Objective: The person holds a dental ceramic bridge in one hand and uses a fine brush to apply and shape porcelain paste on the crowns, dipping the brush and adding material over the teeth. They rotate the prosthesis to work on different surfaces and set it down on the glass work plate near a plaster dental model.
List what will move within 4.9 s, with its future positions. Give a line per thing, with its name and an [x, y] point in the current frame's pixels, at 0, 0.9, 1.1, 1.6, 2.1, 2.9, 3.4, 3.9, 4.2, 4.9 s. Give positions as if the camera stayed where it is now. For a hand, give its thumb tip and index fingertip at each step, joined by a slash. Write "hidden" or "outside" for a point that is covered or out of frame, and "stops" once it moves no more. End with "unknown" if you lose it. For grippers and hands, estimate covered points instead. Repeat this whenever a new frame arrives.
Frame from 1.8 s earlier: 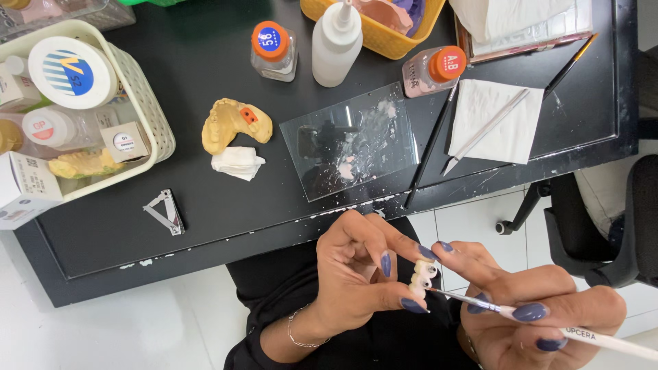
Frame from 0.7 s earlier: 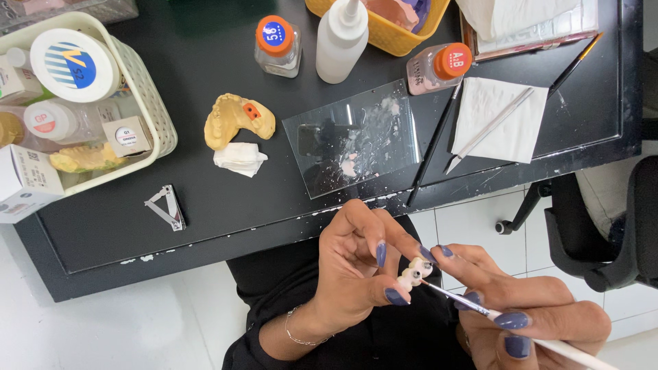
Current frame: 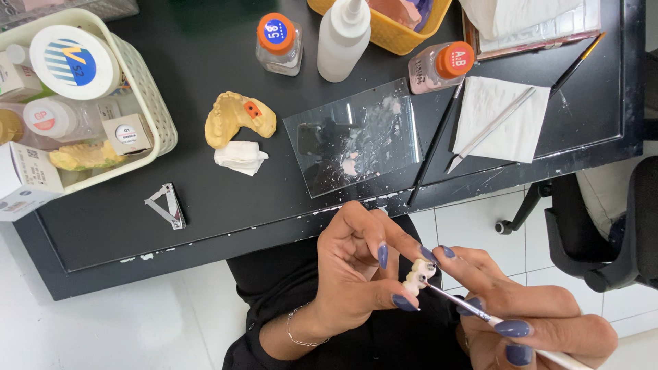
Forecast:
ceramic dental bridge: [418, 276] [379, 254] [378, 269] [349, 262] [304, 220] [415, 164] [282, 235] [299, 248] [312, 242] [329, 261]
white-handled fine brush: [537, 348] [514, 338] [509, 352] [520, 264] [452, 150] [409, 140] stops
silver craft knife: [492, 127] [492, 127] [492, 127] [492, 127] [492, 127] [469, 128] [579, 157] [492, 311] [494, 317] [475, 315]
left hand: [408, 294]/[370, 248] [369, 270]/[334, 223] [367, 282]/[333, 237] [320, 250]/[334, 236] [280, 231]/[281, 212] [379, 173]/[374, 143] [228, 251]/[256, 184] [255, 271]/[254, 193] [280, 266]/[273, 197] [295, 280]/[293, 215]
right hand: [502, 328]/[516, 313] [489, 317]/[495, 291] [483, 324]/[488, 302] [513, 260]/[497, 249] [438, 163]/[448, 185] [456, 150]/[466, 165] [497, 189]/[502, 180] [380, 309]/[419, 283] [396, 313]/[426, 299] [409, 349]/[438, 316]

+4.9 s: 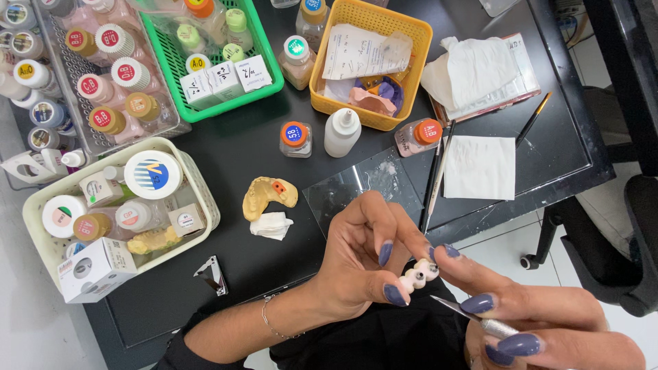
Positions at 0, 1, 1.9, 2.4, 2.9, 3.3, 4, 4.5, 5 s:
ceramic dental bridge: [418, 275] [426, 285] [431, 294] [432, 292] [432, 292] [435, 292] [433, 291] [435, 294] [428, 233]
silver craft knife: [540, 349] [543, 347] [539, 361] [540, 357] [540, 354] [543, 354] [541, 352] [550, 356] [500, 199]
left hand: [398, 291]/[377, 246] [407, 297]/[379, 247] [412, 307]/[384, 257] [413, 307]/[383, 258] [414, 308]/[384, 262] [415, 305]/[389, 253] [417, 303]/[388, 257] [417, 302]/[391, 255] [420, 246]/[384, 233]
right hand: [500, 349]/[519, 313] [503, 346]/[519, 330] [515, 353]/[524, 337] [530, 329]/[511, 323] [527, 328]/[491, 319] [528, 349]/[533, 330] [501, 339]/[536, 323] [515, 339]/[544, 324] [485, 207]/[488, 222]

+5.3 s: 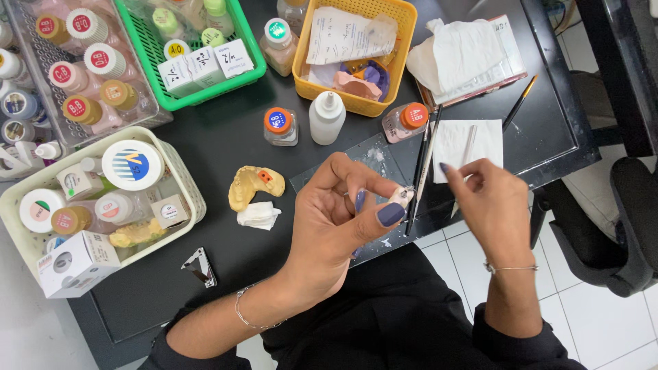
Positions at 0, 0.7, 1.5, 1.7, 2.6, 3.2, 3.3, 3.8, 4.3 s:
ceramic dental bridge: [401, 197] [352, 202] [320, 229] [341, 235] [385, 271] stops
white-handled fine brush: [424, 170] [430, 185] [433, 194] [472, 190] [465, 303] [456, 296] stops
left hand: [391, 213]/[355, 201] [338, 219]/[310, 208] [308, 236]/[306, 236] [329, 242]/[322, 240] [381, 286]/[355, 269] [386, 284]/[358, 266] stops
right hand: [447, 174]/[463, 179] [394, 176]/[393, 169] [402, 185]/[402, 178] [455, 175]/[455, 171] [460, 308]/[468, 315] [447, 302]/[452, 309] [450, 303]/[454, 307] stops

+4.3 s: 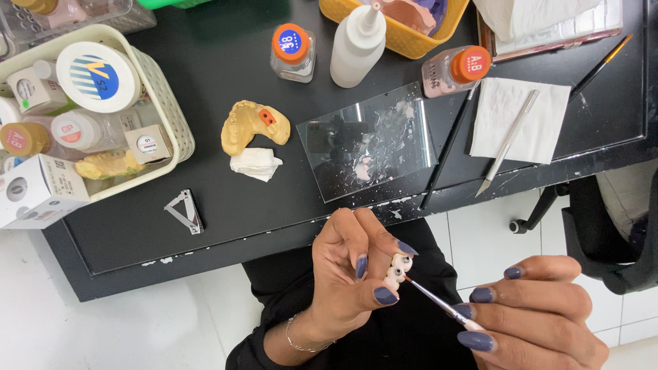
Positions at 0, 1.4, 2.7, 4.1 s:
ceramic dental bridge: [398, 270] [404, 282] [408, 280] [411, 279]
white-handled fine brush: [493, 343] [522, 354] [508, 356] [518, 351]
left hand: [391, 290]/[359, 257] [384, 285]/[367, 258] [391, 289]/[368, 259] [397, 288]/[374, 260]
right hand: [465, 324]/[477, 333] [502, 327]/[509, 331] [490, 345]/[497, 355] [497, 336]/[505, 350]

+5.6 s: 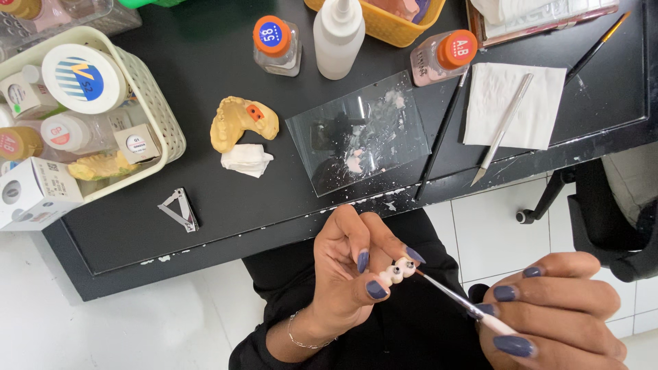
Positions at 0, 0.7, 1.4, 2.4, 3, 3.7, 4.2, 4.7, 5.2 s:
ceramic dental bridge: [398, 271] [404, 253] [411, 260] [425, 245] [437, 252] [445, 227] [436, 226] [433, 226] [430, 226]
white-handled fine brush: [514, 337] [470, 250] [476, 259] [498, 245] [450, 248] [453, 240] [447, 238] [441, 234] [437, 233]
left hand: [382, 280]/[361, 251] [383, 245]/[375, 243] [386, 253]/[382, 250] [383, 257]/[365, 235] [441, 259]/[425, 261] [427, 242]/[416, 238] [430, 233]/[422, 221] [426, 237]/[423, 223] [421, 248]/[427, 236]
right hand: [517, 336]/[522, 336] [403, 267]/[453, 274] [410, 269]/[458, 270] [436, 257]/[479, 247] [459, 244]/[433, 225] [463, 227]/[435, 219] [454, 220]/[432, 214] [447, 221]/[426, 215] [448, 223]/[422, 220]

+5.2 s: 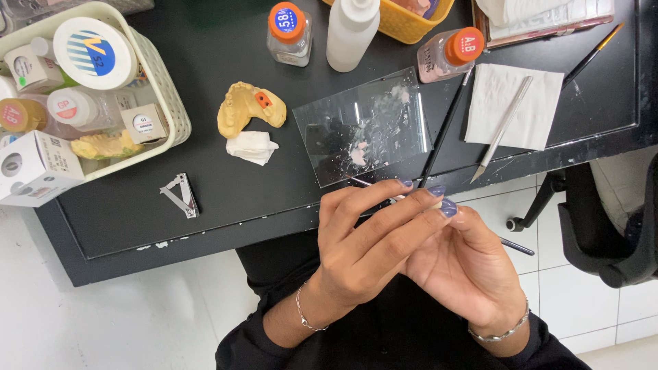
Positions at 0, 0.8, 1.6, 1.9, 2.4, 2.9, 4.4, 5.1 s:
ceramic dental bridge: [438, 206] [414, 222] [370, 129] [359, 105] [352, 107] hidden [357, 116] [377, 123]
white-handled fine brush: [442, 216] [566, 286] [481, 166] [473, 149] [466, 159] [457, 161] [463, 157] [476, 158]
left hand: [430, 223]/[439, 207] [409, 229]/[423, 196] [357, 115]/[377, 86] [354, 123]/[367, 84] [348, 117]/[365, 87] [352, 120]/[372, 88] [354, 127]/[369, 99] [371, 147]/[363, 91]
right hand: [453, 206]/[428, 203] [573, 305]/[548, 252] [438, 154]/[434, 144] [442, 141]/[449, 133] [444, 160]/[430, 145] [422, 152]/[418, 140] [424, 145]/[419, 136] [444, 160]/[456, 150]

